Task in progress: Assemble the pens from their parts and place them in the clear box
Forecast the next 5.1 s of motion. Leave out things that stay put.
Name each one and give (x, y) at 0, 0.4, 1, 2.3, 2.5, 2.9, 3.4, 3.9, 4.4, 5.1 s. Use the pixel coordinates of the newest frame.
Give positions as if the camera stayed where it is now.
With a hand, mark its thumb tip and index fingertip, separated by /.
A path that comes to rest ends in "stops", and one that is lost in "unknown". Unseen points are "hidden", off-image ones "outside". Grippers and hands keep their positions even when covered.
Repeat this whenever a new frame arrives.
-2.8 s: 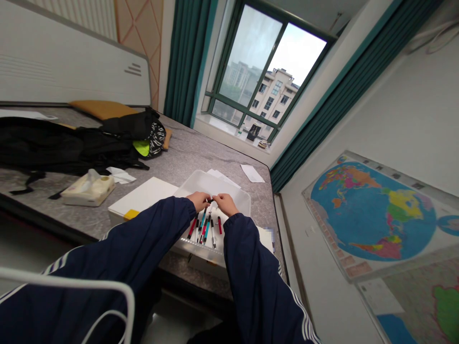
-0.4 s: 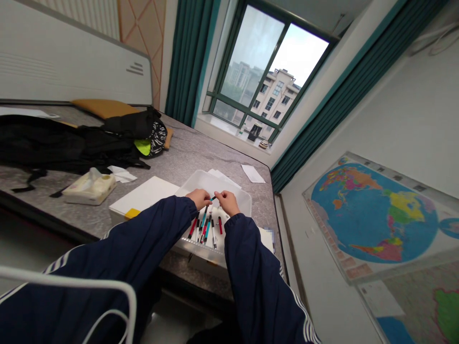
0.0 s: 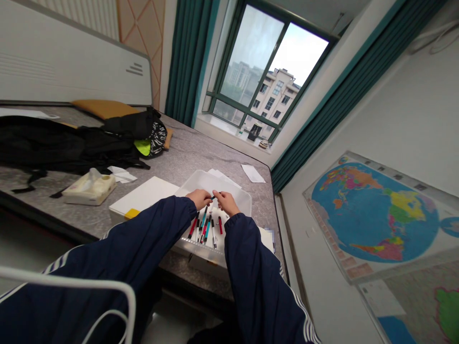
right hand: (215, 193)/(217, 202) (214, 194)/(217, 201) (213, 194)/(216, 202) (226, 187)/(227, 187) (219, 190)/(220, 191) (212, 194)/(215, 196) (217, 191)/(218, 192) (216, 200)/(215, 195) (220, 192)/(221, 191) (210, 196)/(213, 200)

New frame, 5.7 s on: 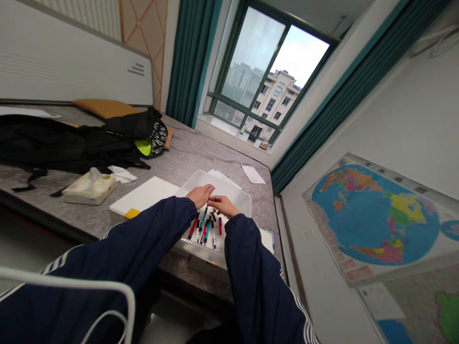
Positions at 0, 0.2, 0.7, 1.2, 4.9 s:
teal and black pen: (209, 200) (210, 199) (210, 195) (214, 194) (215, 207)
left hand: (213, 188)/(215, 191) (214, 186)/(217, 188) (210, 184)/(210, 192) (210, 192)/(209, 201) unknown
right hand: (207, 202)/(207, 202) (203, 208)/(202, 206) (209, 197)/(212, 198) (220, 189)/(221, 189) unknown

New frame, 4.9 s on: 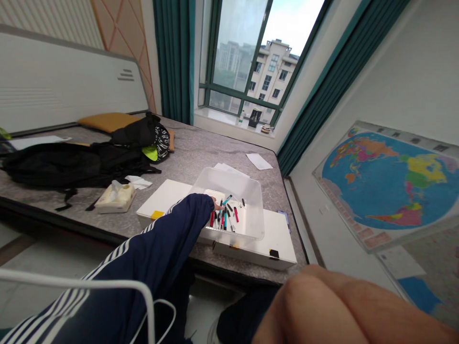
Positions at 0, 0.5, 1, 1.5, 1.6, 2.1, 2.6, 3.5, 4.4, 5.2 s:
teal and black pen: (220, 214) (220, 214) (220, 214) (220, 214) (220, 214) (220, 204) (224, 189) (226, 191) stops

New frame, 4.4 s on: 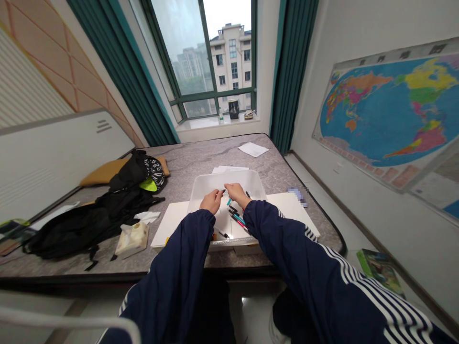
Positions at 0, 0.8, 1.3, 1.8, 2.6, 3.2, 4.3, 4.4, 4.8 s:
right hand: (226, 185)/(225, 192) (220, 185)/(222, 195) (224, 186)/(224, 193) (223, 183)/(227, 191) (223, 185)/(225, 190) (222, 184)/(225, 191) (225, 183)/(225, 185) (226, 181)/(225, 183) (231, 179)/(230, 181)

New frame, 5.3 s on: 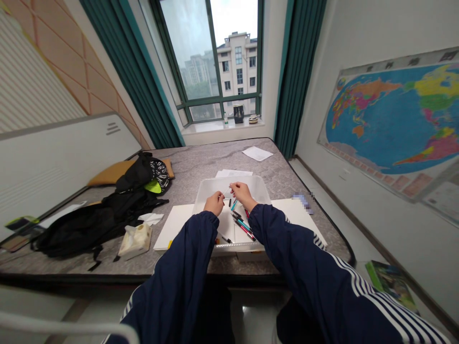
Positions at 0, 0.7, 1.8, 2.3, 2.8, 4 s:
left hand: (223, 196)/(225, 199) (220, 192)/(222, 195) (224, 191)/(222, 191) (224, 192)/(221, 191) (219, 191)/(221, 193) (226, 199)/(226, 198)
right hand: (231, 185)/(230, 187) (237, 186)/(237, 186) (225, 197)/(227, 202) (228, 196)/(227, 198) (223, 196)/(223, 194) (226, 191)/(227, 183)

